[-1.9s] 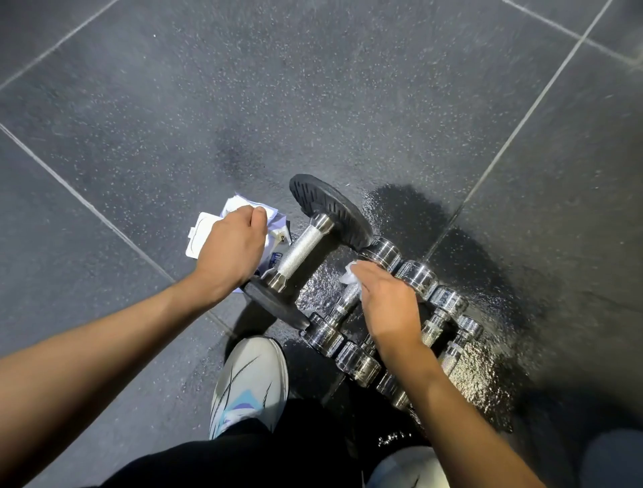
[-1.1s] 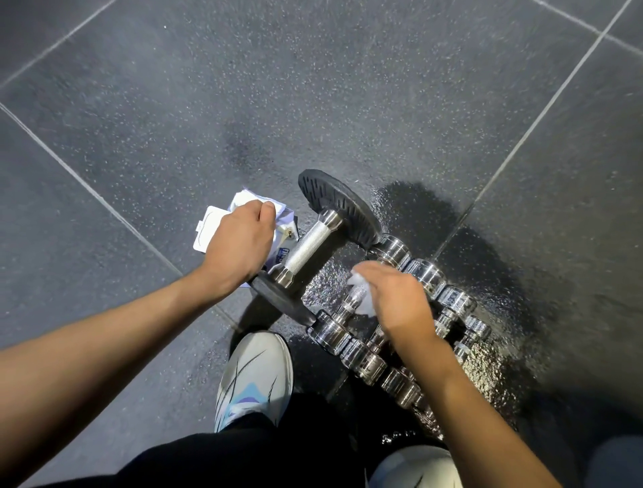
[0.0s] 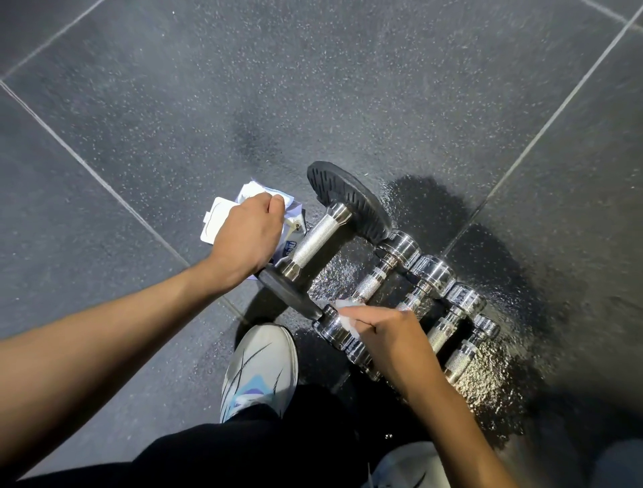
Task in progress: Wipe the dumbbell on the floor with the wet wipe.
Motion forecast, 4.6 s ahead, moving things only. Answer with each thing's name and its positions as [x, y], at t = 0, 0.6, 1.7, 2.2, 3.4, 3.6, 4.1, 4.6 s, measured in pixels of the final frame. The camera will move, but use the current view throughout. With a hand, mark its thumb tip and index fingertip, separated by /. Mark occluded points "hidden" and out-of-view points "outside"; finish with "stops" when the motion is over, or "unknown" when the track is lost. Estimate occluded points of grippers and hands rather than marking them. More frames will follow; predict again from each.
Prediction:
white wet wipe: [348, 313] [332, 302] [344, 301] [409, 259] [385, 244] [387, 243] [412, 249] [417, 236]
right hand: [363, 325]/[344, 326] [329, 309]/[322, 289] [346, 311]/[345, 311] [407, 270]/[402, 251] [373, 245]/[385, 227] [374, 243]/[386, 236] [411, 250]/[415, 245] [439, 251]/[411, 244]

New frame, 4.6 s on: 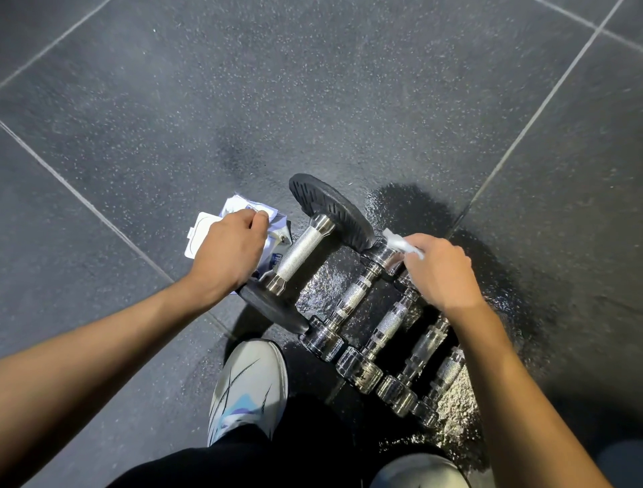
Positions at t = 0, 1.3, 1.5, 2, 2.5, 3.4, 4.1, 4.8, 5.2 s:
white wet wipe: [401, 244] [379, 260] [378, 257] [373, 258] [372, 266] [375, 261] [360, 282] [381, 250] [358, 267]
right hand: [423, 258]/[396, 252] [378, 320]/[392, 263] [384, 297]/[393, 254] [388, 291]/[403, 245] [355, 301]/[388, 266] [350, 283]/[388, 255] [347, 288]/[370, 256] [394, 313]/[380, 261] [365, 296]/[356, 272]

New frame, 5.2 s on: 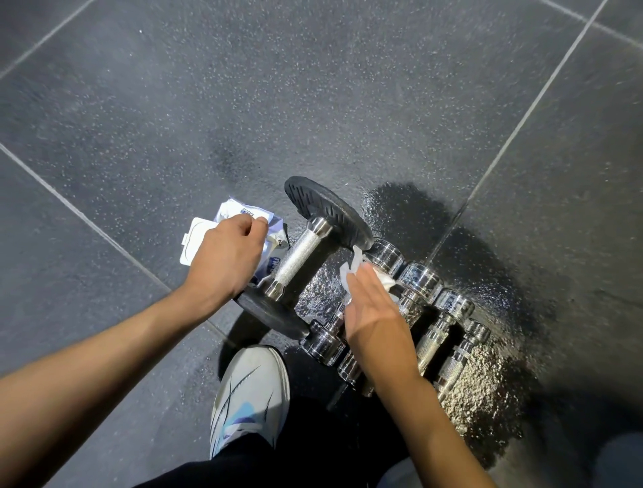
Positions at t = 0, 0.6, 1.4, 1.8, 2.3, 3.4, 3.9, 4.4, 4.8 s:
white wet wipe: [358, 270] [349, 283] [346, 284] [344, 275] [327, 313] [313, 315] [308, 305] [327, 314] [319, 308]
right hand: [366, 299]/[356, 274] [366, 313]/[364, 282] [354, 289]/[349, 273] [361, 279]/[347, 275] [346, 329]/[325, 314] [329, 338]/[312, 296] [326, 333]/[318, 295] [366, 347]/[341, 319] [358, 351]/[328, 330]

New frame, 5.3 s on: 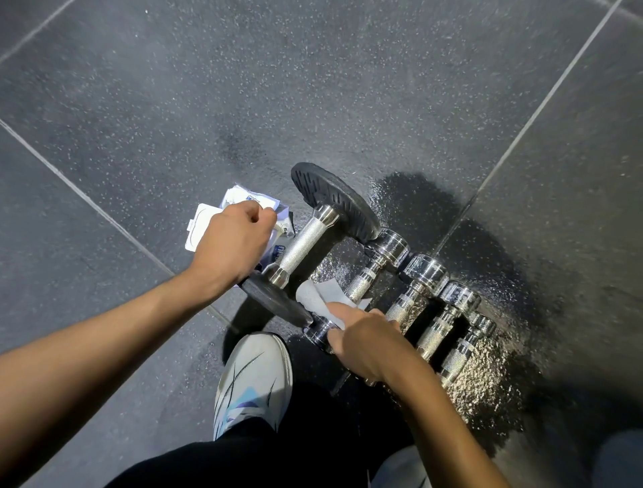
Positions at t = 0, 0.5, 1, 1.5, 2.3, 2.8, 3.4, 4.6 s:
white wet wipe: [325, 300] [382, 252] [374, 251] [364, 265] [351, 288] [364, 275] [342, 300] [352, 289]
right hand: [334, 329]/[326, 309] [407, 249]/[390, 241] [390, 265]/[387, 258] [368, 284]/[364, 270] [361, 310]/[347, 293] [378, 292]/[359, 273] [348, 319]/[336, 311] [356, 314]/[345, 294]

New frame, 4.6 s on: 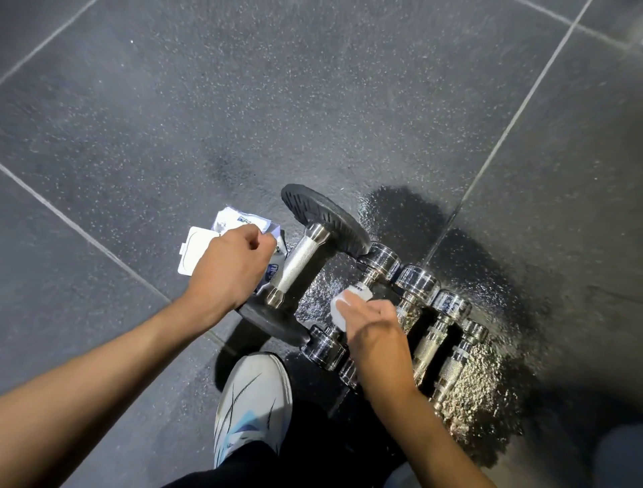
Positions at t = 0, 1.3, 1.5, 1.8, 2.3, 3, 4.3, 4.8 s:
white wet wipe: [347, 304] [349, 303] [357, 290] [354, 302] [358, 291] [349, 304] [377, 265] [378, 264]
left hand: [266, 233]/[255, 260] [296, 350]/[306, 327] [294, 350]/[302, 328] [300, 358]/[305, 329] [294, 351]/[298, 332] stops
right hand: [351, 329]/[339, 309] [344, 338]/[340, 338] [371, 321]/[359, 311] [382, 326]/[349, 298] [388, 316]/[352, 279] [361, 342]/[326, 309] [394, 274]/[390, 246] [391, 281]/[382, 266]

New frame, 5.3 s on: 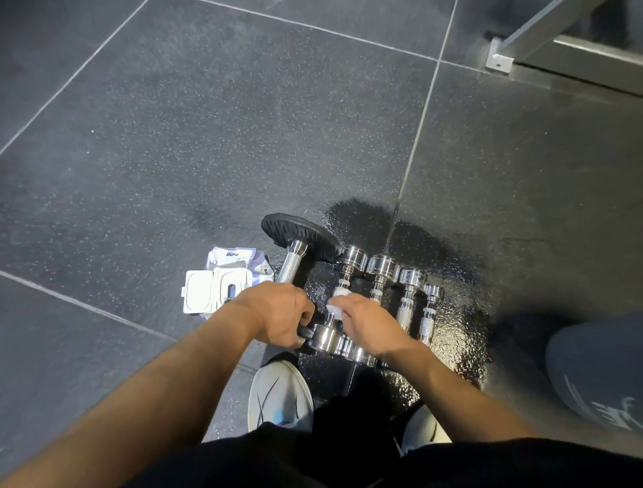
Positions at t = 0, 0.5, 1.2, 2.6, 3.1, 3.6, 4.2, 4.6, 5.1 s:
white wet wipe: [337, 305] [333, 270] [352, 279] [325, 317] [334, 322] [316, 310] [334, 320] [336, 318] [325, 336]
right hand: [346, 313]/[325, 302] [332, 294]/[331, 290] [341, 285]/[345, 283] [337, 318]/[319, 319] [353, 321]/[323, 321] [330, 326]/[323, 328] [342, 332]/[333, 315] [340, 334]/[333, 315] [323, 335]/[319, 331]

